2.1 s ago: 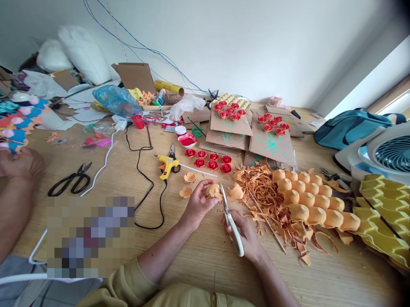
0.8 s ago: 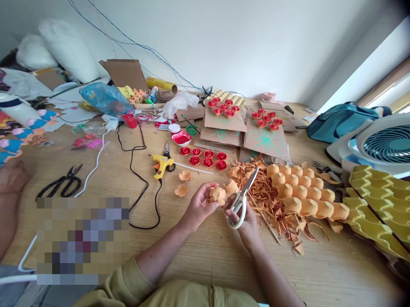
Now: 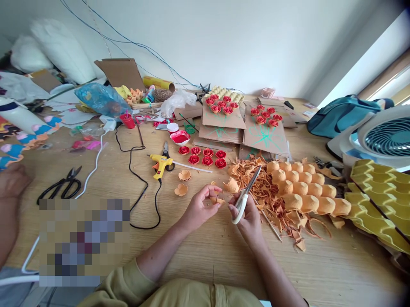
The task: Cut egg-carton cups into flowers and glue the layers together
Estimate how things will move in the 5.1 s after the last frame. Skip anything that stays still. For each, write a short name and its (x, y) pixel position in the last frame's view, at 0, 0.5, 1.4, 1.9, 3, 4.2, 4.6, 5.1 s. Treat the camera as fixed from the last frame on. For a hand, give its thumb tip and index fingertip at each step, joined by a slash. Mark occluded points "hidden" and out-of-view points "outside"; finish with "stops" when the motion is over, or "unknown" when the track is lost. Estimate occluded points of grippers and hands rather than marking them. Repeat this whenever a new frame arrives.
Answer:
white-handled scissors: (245, 195) (226, 206) (223, 206) (223, 207) (223, 207) (227, 200) (240, 196) (239, 197)
orange egg-carton cup: (216, 200) (213, 191) (213, 194) (214, 194) (211, 194) (215, 205) (219, 208) (221, 199)
left hand: (221, 205)/(222, 193) (211, 190)/(207, 189) (216, 194)/(212, 192) (217, 196)/(214, 193) (212, 194)/(208, 183) (221, 217)/(223, 197) (222, 220)/(227, 194) (222, 205)/(225, 190)
right hand: (230, 206)/(234, 199) (223, 215)/(229, 219) (224, 216)/(228, 216) (224, 218)/(229, 217) (222, 217)/(231, 222) (218, 214)/(221, 208) (227, 207)/(230, 202) (224, 208)/(229, 203)

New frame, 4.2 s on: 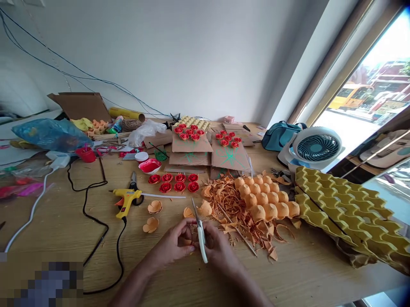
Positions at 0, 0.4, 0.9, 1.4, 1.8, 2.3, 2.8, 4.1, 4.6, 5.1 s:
white-handled scissors: (200, 227) (212, 219) (211, 220) (210, 224) (204, 228) (197, 237) (197, 237) (198, 239) (200, 236) (216, 218)
orange egg-carton cup: (190, 235) (193, 237) (195, 227) (195, 228) (182, 217) (180, 216) (181, 218) (181, 218) (180, 216) (193, 225)
left hand: (197, 248)/(198, 224) (196, 251)/(201, 219) (195, 234)/(198, 215) (198, 234)/(196, 216) (186, 222)/(182, 208) (184, 221)/(179, 208) (187, 225)/(181, 209) (185, 224)/(180, 209) (182, 222)/(178, 207) (197, 235)/(193, 215)
right hand: (192, 245)/(195, 238) (200, 235)/(203, 228) (198, 237)/(203, 229) (199, 235)/(203, 229) (198, 240)/(202, 240) (192, 250)/(196, 253) (192, 251)/(192, 250) (195, 249)/(198, 254) (197, 245)/(202, 251) (201, 234)/(206, 223)

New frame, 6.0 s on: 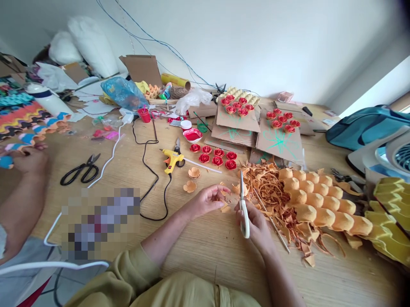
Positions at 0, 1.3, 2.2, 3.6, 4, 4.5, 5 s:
white-handled scissors: (243, 203) (229, 208) (229, 207) (229, 212) (229, 212) (234, 207) (247, 200)
orange egg-carton cup: (224, 203) (218, 190) (221, 192) (222, 196) (220, 196) (221, 196) (226, 203)
left hand: (227, 206)/(231, 194) (219, 189)/(218, 179) (224, 197)/(222, 182) (224, 198)/(223, 179) (221, 199)/(221, 175) (221, 197)/(220, 174) (228, 209)/(227, 181)
right hand: (236, 210)/(236, 215) (229, 216)/(235, 221) (229, 218)/(234, 218) (229, 222)/(237, 226) (228, 223)/(237, 227) (232, 214)/(238, 223) (234, 213)/(237, 205)

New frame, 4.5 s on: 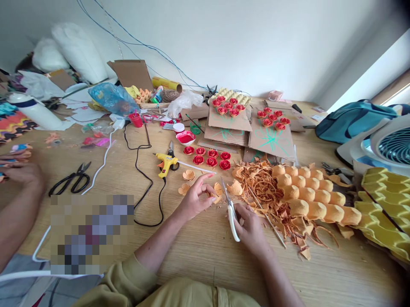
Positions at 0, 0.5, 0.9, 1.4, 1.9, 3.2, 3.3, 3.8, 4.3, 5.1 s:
white-handled scissors: (230, 207) (242, 199) (243, 199) (250, 196) (241, 200) (225, 211) stops
orange egg-carton cup: (216, 197) (221, 204) (222, 211) (226, 201) (217, 193) (213, 190) (213, 190) (214, 191) (213, 190) (211, 186)
left hand: (216, 198)/(214, 175) (223, 209)/(221, 182) (227, 223)/(230, 190) (226, 210)/(228, 187) (221, 199)/(218, 181) (219, 197)/(213, 181) (219, 198)/(213, 181) (220, 199)/(214, 184) (219, 199)/(213, 182) (214, 192)/(209, 178)
right hand: (228, 214)/(234, 222) (229, 213)/(232, 205) (230, 212)/(232, 203) (234, 207)/(238, 200) (229, 211)/(231, 207) (221, 222)/(221, 222) (222, 223)/(221, 223) (222, 221)/(223, 222) (223, 220)/(224, 223) (223, 219)/(226, 227)

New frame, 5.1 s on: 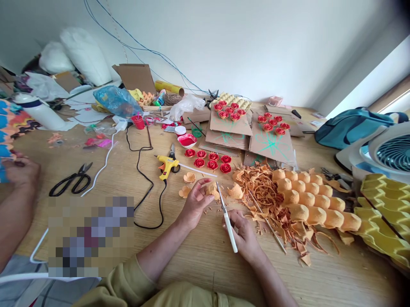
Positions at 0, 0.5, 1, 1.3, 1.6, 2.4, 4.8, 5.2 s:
white-handled scissors: (226, 215) (251, 202) (257, 203) (258, 204) (254, 206) (252, 205) hidden (272, 203)
orange egg-carton cup: (212, 189) (225, 204) (230, 204) (207, 181) (196, 184) (204, 193) stops
orange egg-carton cup: (222, 193) (222, 193) (222, 193) (222, 193) (222, 193) (222, 193) hidden (221, 203)
orange egg-carton flower: (185, 193) (185, 193) (185, 193) (185, 192) (186, 192) (187, 190) hidden (190, 177)
left hand: (215, 195)/(210, 182) (230, 215)/(227, 195) (226, 207)/(223, 191) (204, 187)/(200, 173) (195, 189)/(193, 177) (184, 197)/(190, 189) (212, 205)/(215, 208) (215, 198)/(218, 201)
right hand: (223, 223)/(226, 231) (234, 213)/(238, 206) (237, 211)/(242, 205) (239, 210)/(244, 206) (236, 215)/(239, 209) (234, 216)/(237, 210) unknown

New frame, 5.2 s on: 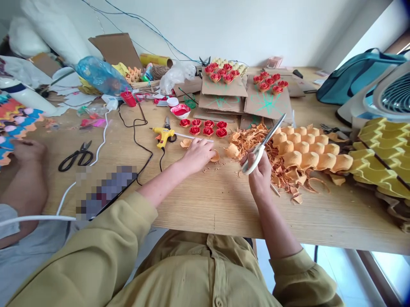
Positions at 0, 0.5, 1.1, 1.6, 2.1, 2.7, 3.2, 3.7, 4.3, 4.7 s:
white-handled scissors: (261, 147) (256, 148) (224, 186) (234, 166) (229, 155) (221, 162) stops
orange egg-carton cup: (215, 157) (222, 158) (197, 136) (204, 139) (213, 147) (212, 151) (211, 150) (210, 149) (211, 152) (211, 155)
left hand: (210, 158)/(214, 160) (219, 156)/(211, 158) (192, 138)/(188, 139) (197, 141)/(196, 139) (210, 148)/(210, 145) (208, 147)/(206, 150) (209, 148)/(207, 149) (208, 150)/(207, 150) (211, 152)/(210, 151) (213, 153)/(211, 153)
right hand: (250, 153)/(247, 155) (245, 154)/(243, 156) (224, 194)/(233, 197) (234, 174)/(242, 180) (227, 161)/(230, 166) (223, 170)/(226, 168) (225, 169)/(229, 165) stops

